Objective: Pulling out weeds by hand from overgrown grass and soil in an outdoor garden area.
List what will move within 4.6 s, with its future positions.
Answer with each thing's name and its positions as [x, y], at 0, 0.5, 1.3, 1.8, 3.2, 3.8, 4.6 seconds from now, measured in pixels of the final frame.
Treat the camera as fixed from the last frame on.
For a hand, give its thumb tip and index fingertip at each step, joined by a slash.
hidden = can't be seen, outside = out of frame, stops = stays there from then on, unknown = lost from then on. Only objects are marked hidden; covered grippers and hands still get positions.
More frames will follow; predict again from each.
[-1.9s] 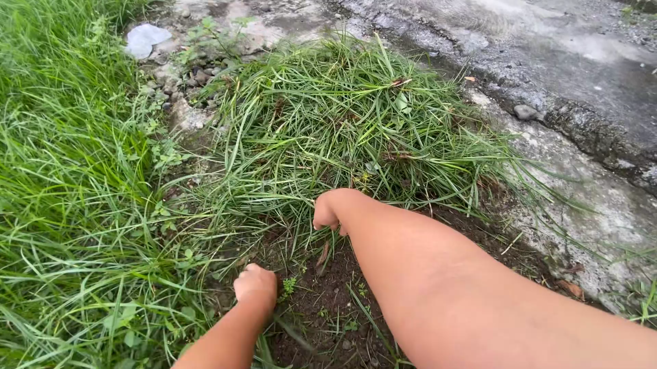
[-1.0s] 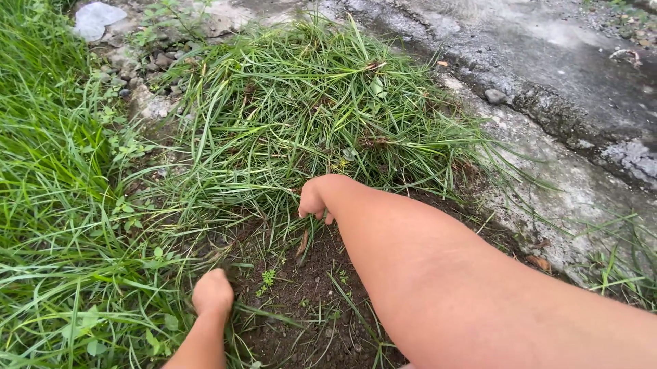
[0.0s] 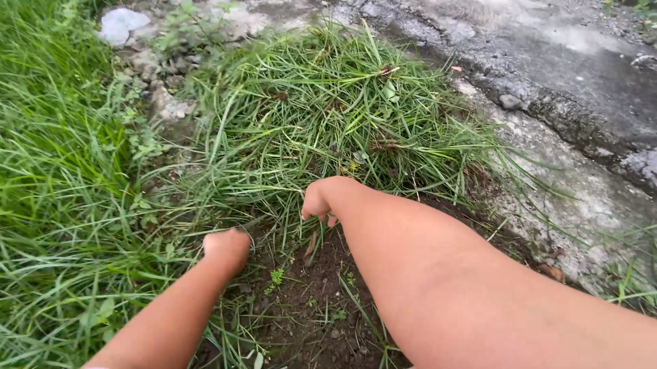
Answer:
leafy weed stem with grass blades: hidden hidden hidden [232, 316] [246, 346] [228, 311] [227, 236]
left hand: [238, 253]/[238, 251] [234, 273]/[228, 271] [238, 263]/[239, 262] [238, 269]/[230, 275] [240, 299]/[238, 297] [208, 263]/[211, 278] [194, 188]/[198, 188]
right hand: [305, 217]/[313, 213] [306, 218]/[314, 212] [304, 218]/[311, 213] [304, 217]/[313, 212] [288, 223]/[293, 216] [286, 223]/[294, 216] [233, 179]/[233, 184]

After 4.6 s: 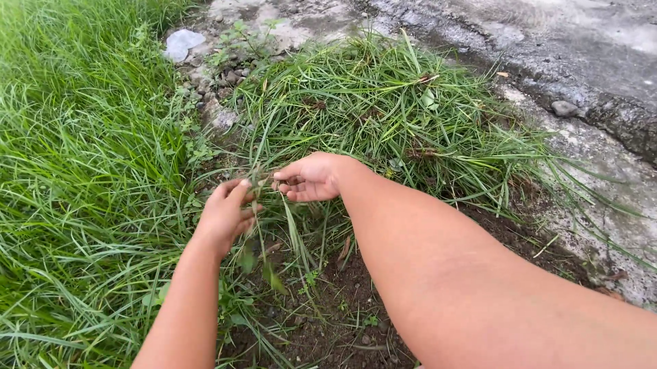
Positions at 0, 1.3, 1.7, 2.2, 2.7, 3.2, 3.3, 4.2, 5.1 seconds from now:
small bright green weed sprig: [310, 279] hidden [299, 264] [336, 236] [327, 229] [327, 192] [331, 201] hidden hidden
left hand: [244, 182]/[246, 182] [311, 292]/[305, 260] [292, 269]/[295, 266] [336, 249]/[337, 240] [318, 237]/[320, 236] [332, 190]/[334, 187] [329, 198]/[328, 197] [242, 268]/[240, 268] [275, 266]/[277, 268]
right hand: [276, 175]/[276, 180] [323, 224]/[328, 220] [334, 217]/[337, 213] [340, 209]/[344, 209] [341, 214]/[346, 214] [327, 197]/[322, 185] [332, 208]/[329, 200] [328, 162]/[326, 141] [342, 211]/[341, 206]

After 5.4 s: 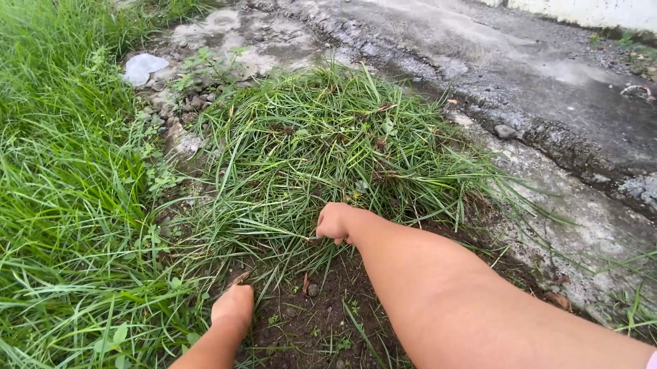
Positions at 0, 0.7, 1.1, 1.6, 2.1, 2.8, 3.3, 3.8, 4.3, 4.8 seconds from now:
left hand: [244, 300]/[246, 302] [247, 292]/[249, 291] [247, 301]/[240, 304] [227, 298]/[232, 307] [257, 290]/[246, 288] [250, 290]/[250, 285] [248, 291]/[244, 298] [273, 303]/[274, 310] [243, 296]/[232, 291] [230, 333]/[213, 315]
right hand: [320, 235]/[319, 230] [339, 240]/[338, 237] [332, 239]/[331, 238] [322, 238]/[322, 236] [322, 237]/[321, 235] [321, 238]/[321, 235] [319, 239]/[319, 238] [318, 243]/[321, 241] stops

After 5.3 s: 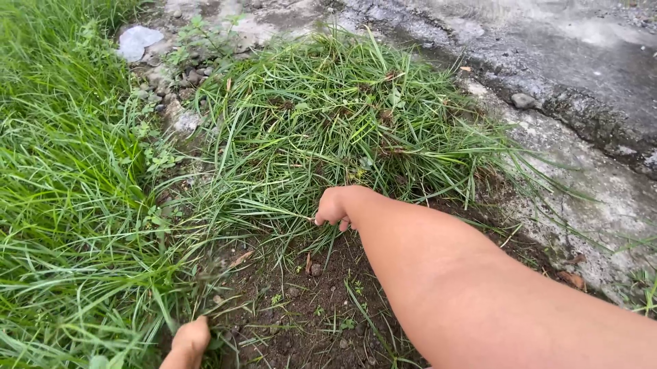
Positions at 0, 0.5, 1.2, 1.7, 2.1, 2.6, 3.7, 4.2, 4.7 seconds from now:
leafy weed clump with soil-covered roots: [200, 318] [201, 330] [299, 187] [297, 199] [297, 220] [300, 233] hidden hidden hidden
left hand: [212, 332]/[203, 333] [194, 338]/[194, 336] [303, 171]/[292, 171] [279, 173]/[274, 175] [292, 190]/[288, 193] [284, 194]/[278, 206] [324, 272]/[299, 258] unknown
right hand: [317, 223]/[322, 218] [318, 222]/[324, 218] [293, 146]/[289, 157] [294, 166]/[295, 171] [299, 181]/[302, 185] [286, 195]/[292, 199] [431, 174]/[434, 182] [614, 202]/[603, 206] outside

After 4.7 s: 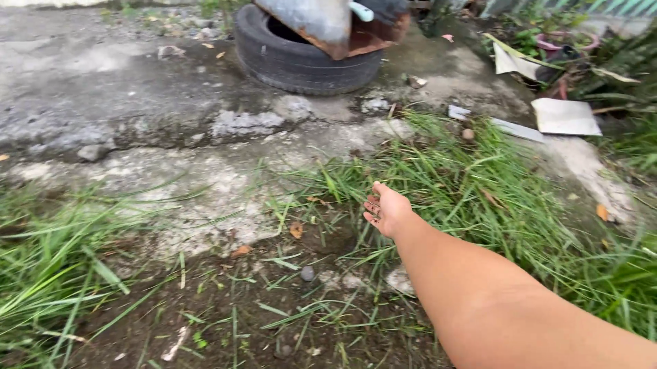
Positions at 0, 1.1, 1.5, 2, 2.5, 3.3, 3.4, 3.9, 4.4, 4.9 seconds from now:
thick clump of long grass: hidden hidden outside outside [576, 270] [565, 280] [581, 276] outside [651, 194] [574, 250]
left hand: [251, 364]/[238, 352] [555, 243]/[545, 226] [580, 298]/[572, 278] [492, 307]/[498, 268] [473, 324]/[479, 276] [475, 294]/[483, 276] [477, 296]/[484, 276] [479, 318]/[484, 275] [522, 312]/[521, 266] [578, 343]/[555, 296]
right hand: [377, 184]/[371, 190] [553, 262]/[543, 266] [581, 323]/[603, 313] [591, 323]/[597, 299] [540, 292]/[536, 269] [544, 282]/[541, 294] [563, 276]/[560, 289] outside [613, 186]/[650, 172] [529, 282]/[517, 270]

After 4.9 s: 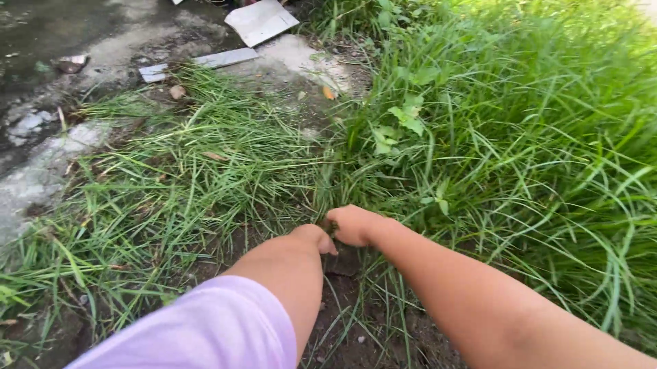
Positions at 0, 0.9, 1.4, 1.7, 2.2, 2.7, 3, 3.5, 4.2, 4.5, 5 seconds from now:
tuft of long grass blades: hidden [367, 224] [337, 166] [177, 81] hidden hidden hidden hidden hidden hidden hidden
grass bunch with dark roots: hidden hidden hidden hidden [456, 220] [465, 205] [451, 236] [441, 256] [305, 124] [175, 128] hidden
left hand: [380, 298]/[350, 253] [331, 270]/[324, 241] [344, 252]/[333, 250] [354, 265]/[334, 243] [366, 291]/[344, 247] [352, 273]/[347, 253] [352, 267]/[347, 250] [355, 283]/[350, 250] [365, 286]/[354, 245] [355, 282]/[354, 244] [355, 279]/[350, 249]
right hand: [337, 234]/[325, 227] [365, 219]/[371, 222] [338, 122]/[338, 134] [276, 101]/[285, 51] [408, 254]/[409, 251] [435, 229]/[431, 213] [432, 250]/[433, 251] [431, 234]/[429, 243] [312, 102]/[323, 82] [345, 167]/[347, 165] [386, 237]/[380, 223]

